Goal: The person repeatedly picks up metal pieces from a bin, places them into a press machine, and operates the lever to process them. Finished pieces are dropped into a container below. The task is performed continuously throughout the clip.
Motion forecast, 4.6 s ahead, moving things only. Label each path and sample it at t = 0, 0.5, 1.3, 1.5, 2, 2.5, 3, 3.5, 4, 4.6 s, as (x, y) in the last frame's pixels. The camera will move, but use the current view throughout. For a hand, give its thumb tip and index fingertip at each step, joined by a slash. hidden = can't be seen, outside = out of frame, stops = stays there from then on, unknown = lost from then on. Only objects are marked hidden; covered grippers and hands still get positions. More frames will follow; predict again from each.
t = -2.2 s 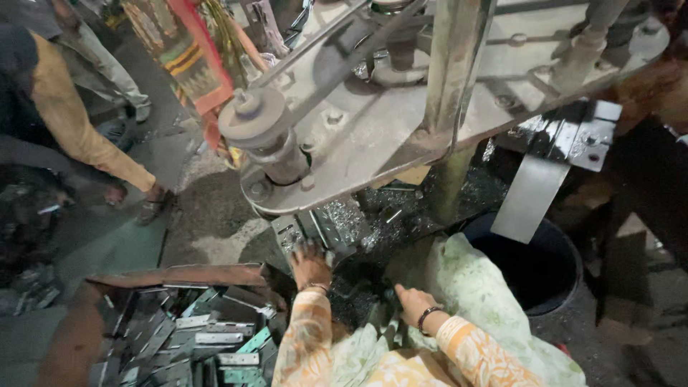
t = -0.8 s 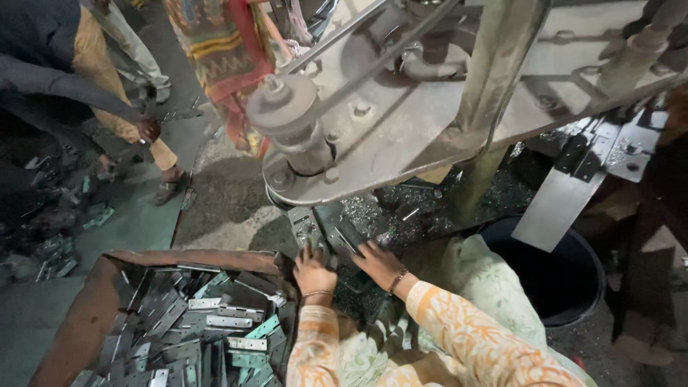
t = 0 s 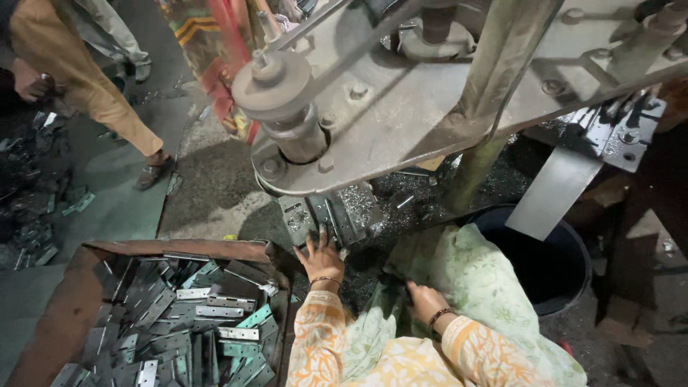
steel hinge: (332, 224) (329, 219) (326, 214) (325, 213) (324, 211) (323, 209) (323, 207) hidden hidden hidden
dark press lever handle: (396, 281) (392, 279) (395, 282) (396, 279) (391, 285) (395, 279) (399, 288) (410, 284) stops
left hand: (341, 250)/(331, 237) (334, 250)/(329, 238) (333, 237)/(328, 229) (334, 239)/(329, 228) (327, 230)/(324, 224) (322, 227)/(319, 213) (325, 217)/(321, 207) (308, 251)/(301, 245) (262, 329)/(243, 334) (254, 335)/(234, 337)
right hand: (409, 302)/(408, 282) (402, 296)/(402, 277) (410, 301)/(409, 282) (408, 305)/(406, 288) (408, 301)/(403, 282) (408, 305)/(406, 282) (406, 309)/(409, 288) (416, 299)/(418, 273) stops

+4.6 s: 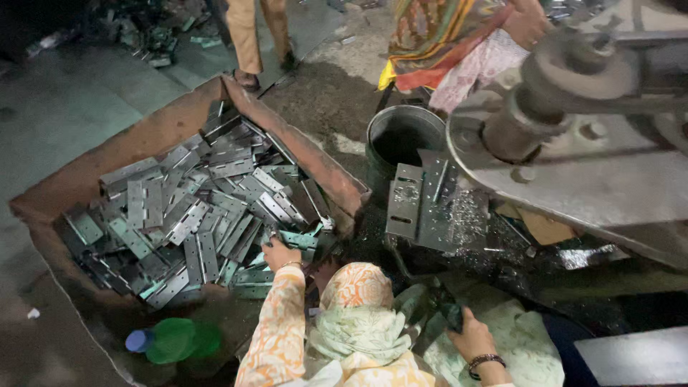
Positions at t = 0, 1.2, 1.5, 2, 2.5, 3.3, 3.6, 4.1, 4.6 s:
steel hinge: (269, 234) (437, 221) (436, 215) (435, 205) (434, 200) (432, 198) stops
dark press lever handle: (451, 315) (452, 307) (449, 304) (447, 303) (444, 308) (443, 308) (442, 303) (442, 307) (437, 307)
left hand: (291, 249)/(275, 238) (435, 264)/(433, 251) (433, 255)/(433, 239) (429, 242)/(427, 233) (429, 238)/(428, 231) (427, 225)/(420, 215) (424, 228)/(415, 222) (421, 226)/(418, 214) (423, 213)/(422, 204)
right hand: (446, 331)/(463, 309) (453, 330)/(462, 308) (448, 325)/(461, 304) (449, 331)/(461, 310) (439, 326)/(452, 308) (443, 328)/(455, 310) (444, 329)/(452, 311) stops

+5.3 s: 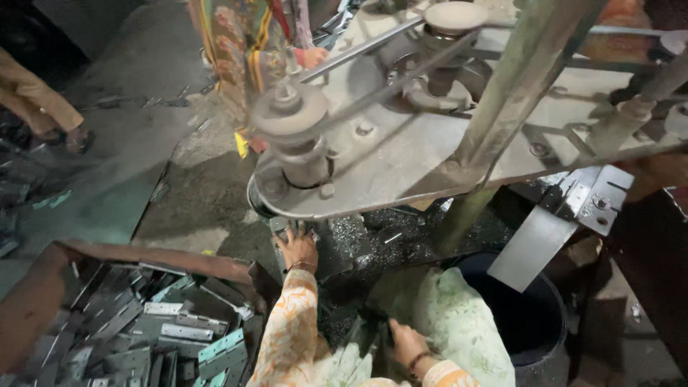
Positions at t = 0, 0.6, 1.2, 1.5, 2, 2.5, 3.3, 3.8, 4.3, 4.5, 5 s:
steel hinge: (313, 229) (312, 227) (324, 245) (320, 246) (323, 245) (323, 250) (327, 275) (333, 257) (333, 253) (327, 250) (325, 247)
dark press lever handle: (378, 320) (377, 314) (374, 310) (379, 310) (378, 313) (368, 308) hidden hidden hidden (372, 308) (380, 317)
left hand: (310, 237)/(309, 228) (308, 245)/(308, 231) (335, 278)/(322, 268) (327, 282)/(323, 264) (336, 292)/(327, 267) (334, 287)/(316, 262) (323, 279)/(308, 259) (313, 262)/(296, 248) (349, 287)/(334, 271) (340, 279)/(327, 268) (329, 281)/(321, 267)
right hand: (386, 344)/(390, 326) (386, 337)/(386, 312) (389, 331)/(387, 314) (391, 331)/(389, 311) (390, 332)/(389, 313) (382, 335)/(381, 314) (358, 296)/(366, 271) (363, 265)/(360, 249) (356, 287)/(345, 269) (379, 325)/(374, 295) (395, 341)/(390, 313)

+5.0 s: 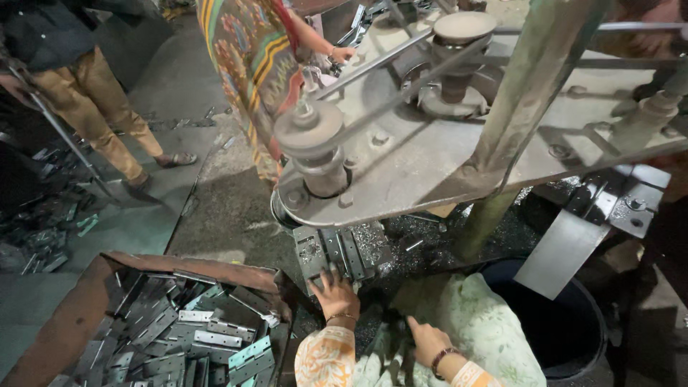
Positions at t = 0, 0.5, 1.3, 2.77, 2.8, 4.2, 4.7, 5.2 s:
steel hinge: (344, 256) (345, 254) (346, 251) (339, 241) (339, 239) hidden hidden hidden
dark press lever handle: (401, 326) (403, 327) (407, 331) (399, 329) (400, 326) (410, 319) (415, 324) (417, 333)
left hand: (349, 289)/(341, 276) (350, 283)/(345, 275) (350, 285)/(345, 273) (340, 261)/(339, 249) (340, 260)/(338, 249) outside outside outside/(235, 383)
right hand: (417, 350)/(410, 321) (410, 345)/(411, 320) (416, 350)/(415, 323) (409, 349)/(412, 329) (408, 350)/(412, 327) (406, 335)/(407, 299) stops

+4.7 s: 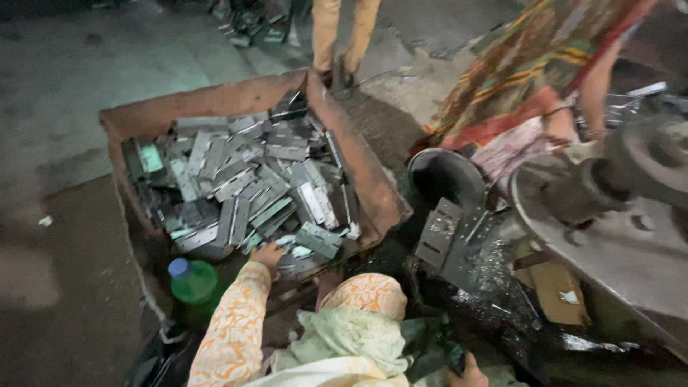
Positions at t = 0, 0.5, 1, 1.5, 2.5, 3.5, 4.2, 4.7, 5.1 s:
steel hinge: (276, 259) (290, 260) (442, 227) (469, 254) (467, 242) (465, 237) (464, 235) (470, 237) (464, 234)
dark press lever handle: (455, 357) (450, 363) (453, 351) (448, 338) (439, 333) (444, 330) (442, 333) (439, 336) (441, 341)
left hand: (276, 274)/(285, 249) (289, 259)/(302, 236) (443, 241)/(438, 221) (457, 293)/(456, 268) (445, 267)/(446, 255) (453, 259)/(447, 251) (456, 264)/(450, 261) (461, 262)/(452, 253) (456, 246)/(451, 242)
right hand: (441, 356)/(468, 335) (437, 355)/(465, 333) (445, 366)/(466, 351) (439, 358)/(458, 345) (429, 357)/(445, 347) (438, 352)/(454, 341) (439, 356)/(451, 345) (428, 357)/(448, 342) (437, 363)/(451, 350)

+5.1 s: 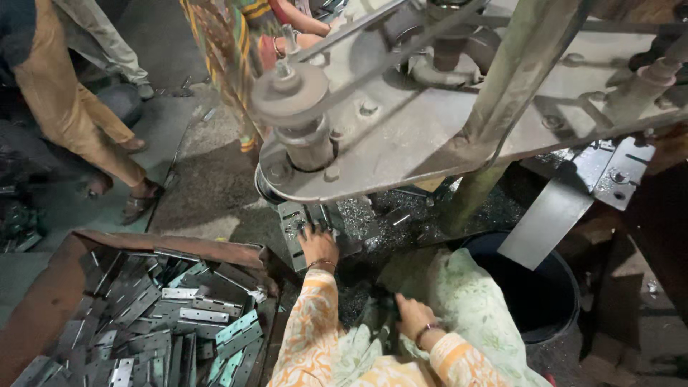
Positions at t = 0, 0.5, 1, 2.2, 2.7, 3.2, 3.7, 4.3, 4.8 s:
steel hinge: (325, 219) (327, 219) (320, 213) (317, 241) (352, 247) (334, 237) (332, 234) stops
left hand: (328, 233)/(325, 232) (331, 236)/(325, 230) (322, 219)/(318, 209) (322, 272)/(319, 251) (320, 250)/(320, 259) (337, 263)/(318, 246) (335, 264)/(331, 250) stops
right hand: (399, 318)/(399, 299) (398, 322)/(398, 296) (393, 319)/(398, 294) (397, 319)/(396, 295) (373, 259)/(377, 251) (356, 265)/(349, 256) (395, 319)/(393, 286) (399, 322)/(402, 304) (401, 316)/(401, 299)

